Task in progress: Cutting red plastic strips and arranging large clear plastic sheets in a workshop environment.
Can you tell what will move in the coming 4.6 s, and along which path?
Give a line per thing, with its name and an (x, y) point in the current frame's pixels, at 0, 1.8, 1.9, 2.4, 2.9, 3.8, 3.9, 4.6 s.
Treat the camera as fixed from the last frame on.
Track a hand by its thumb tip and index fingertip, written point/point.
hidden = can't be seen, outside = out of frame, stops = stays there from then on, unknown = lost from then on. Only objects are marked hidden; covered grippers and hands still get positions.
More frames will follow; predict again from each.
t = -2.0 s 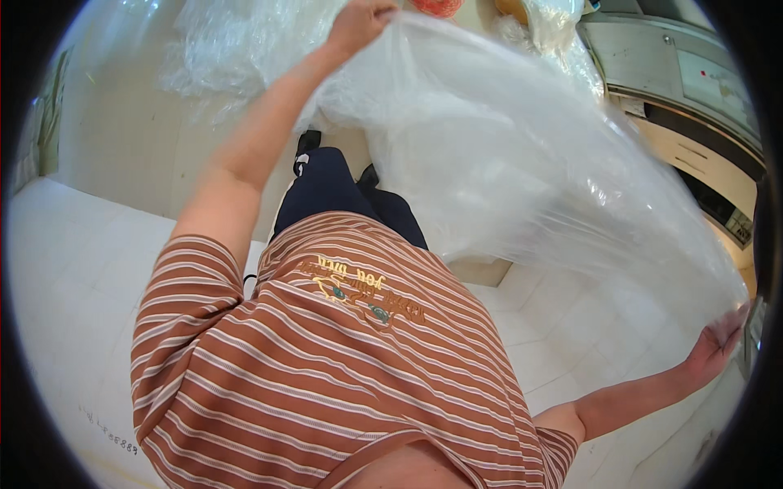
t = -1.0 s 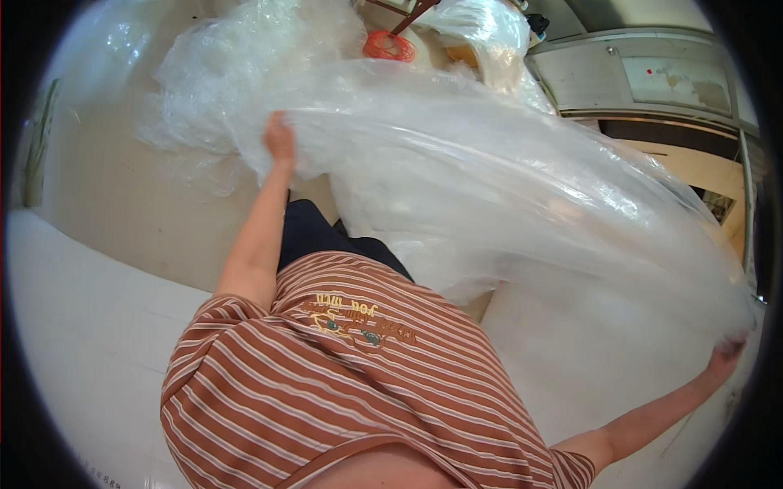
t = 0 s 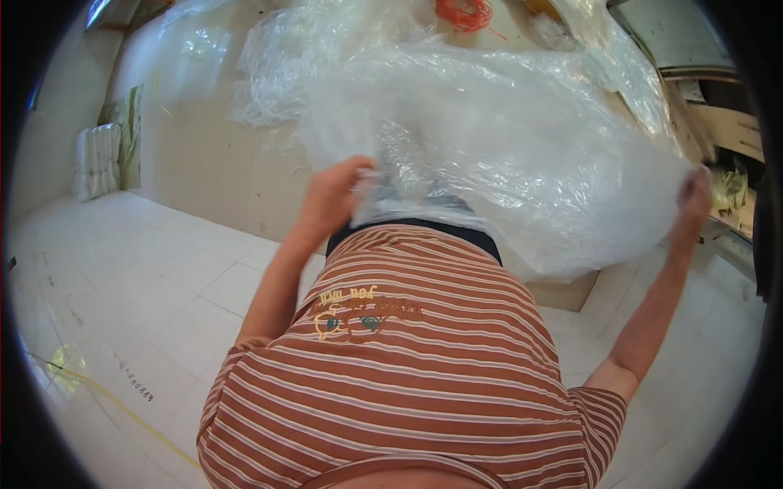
large clear plastic sheet: (502, 159) (530, 243) (534, 241) (540, 262) (528, 297) (525, 135) (522, 176) (484, 167)
left hand: (361, 180)/(366, 167) (377, 172)/(383, 172) (385, 162)/(389, 159) (341, 141)/(357, 140) (514, 124)/(532, 127) (568, 166)/(580, 161) (560, 145)/(573, 141) (291, 167)/(297, 167)

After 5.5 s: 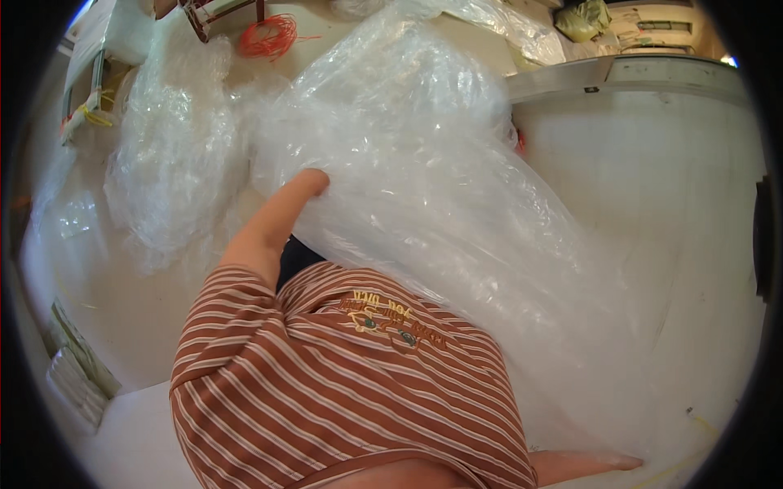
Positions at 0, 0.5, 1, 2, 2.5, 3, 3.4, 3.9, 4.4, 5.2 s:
large clear plastic sheet: (465, 232) (380, 236) (345, 208) (416, 188) (368, 199) (464, 119) (416, 136) (403, 144) (368, 128) (371, 125)
left hand: (314, 191)/(320, 186) (145, 212)/(145, 201) (490, 49)/(479, 43) (115, 195)/(129, 178) (168, 37)/(167, 39) (259, 43)/(262, 43) (282, 142)/(286, 138) (280, 164)/(285, 156) (270, 151)/(269, 143) (271, 148)/(269, 143)
right hand: (639, 440)/(642, 436) (621, 376)/(623, 374) (569, 270)/(570, 269) (606, 266)/(609, 260) (587, 214)/(589, 216) (603, 242)/(607, 250) (510, 234)/(516, 240) (473, 225)/(488, 220) (329, 198)/(326, 189) (317, 232)/(317, 231)

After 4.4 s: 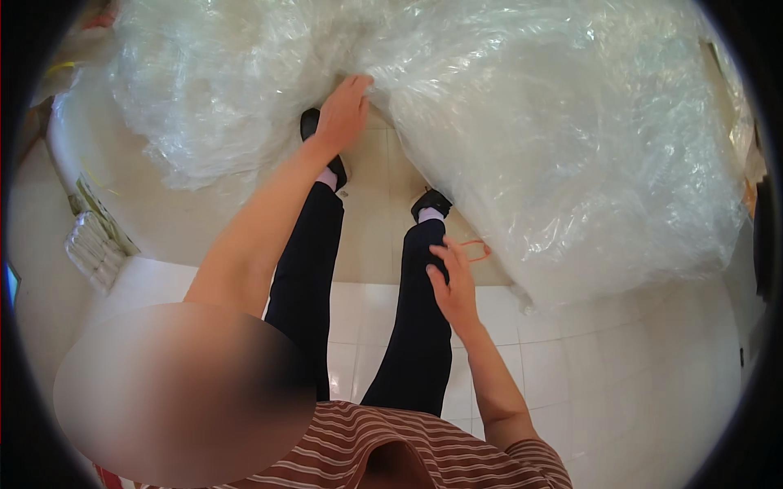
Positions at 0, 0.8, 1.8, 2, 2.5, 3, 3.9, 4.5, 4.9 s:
large clear plastic sheet: (557, 141) (559, 124) (634, 118) stops
large clear plastic sheet: hidden hidden (206, 29) (241, 22) (254, 45) (296, 71) (309, 237) (473, 251) (431, 227)
left hand: (369, 98)/(371, 81) (377, 76)/(376, 64) (227, 46)/(219, 30) (269, 87)/(259, 85) (334, 227)/(339, 202) (203, 85)/(213, 77) (429, 468)/(436, 461) (371, 404)/(376, 398) (221, 359)/(221, 354)
right hand: (435, 270)/(438, 251) (392, 316)/(392, 314) (393, 296)/(394, 296) (403, 295)/(405, 295) (304, 107)/(312, 70) (418, 137)/(417, 101) (341, 199)/(358, 136) unknown

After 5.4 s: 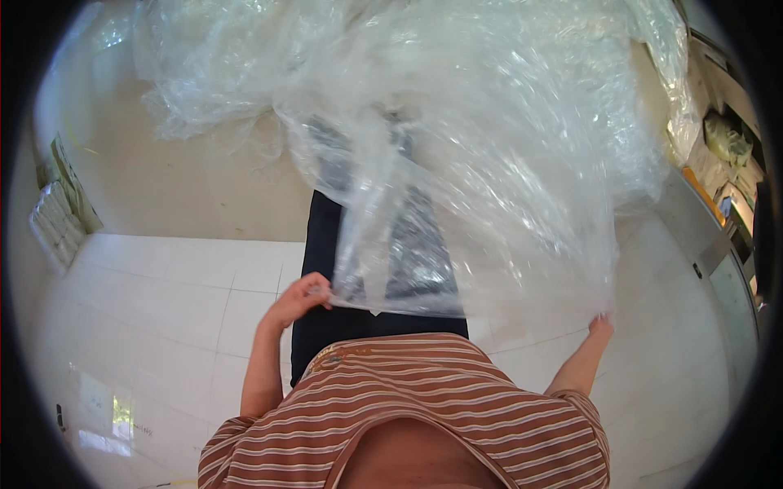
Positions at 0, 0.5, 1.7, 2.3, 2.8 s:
large clear plastic sheet: (453, 189) (400, 177) (356, 316) (436, 173) (471, 245)
left hand: (328, 296)/(326, 295) (328, 349)/(324, 357) (26, 199)/(29, 181) (198, 353)/(191, 350) (222, 372)/(215, 365)
right hand: (610, 297)/(606, 292) (427, 119)/(451, 108) unknown

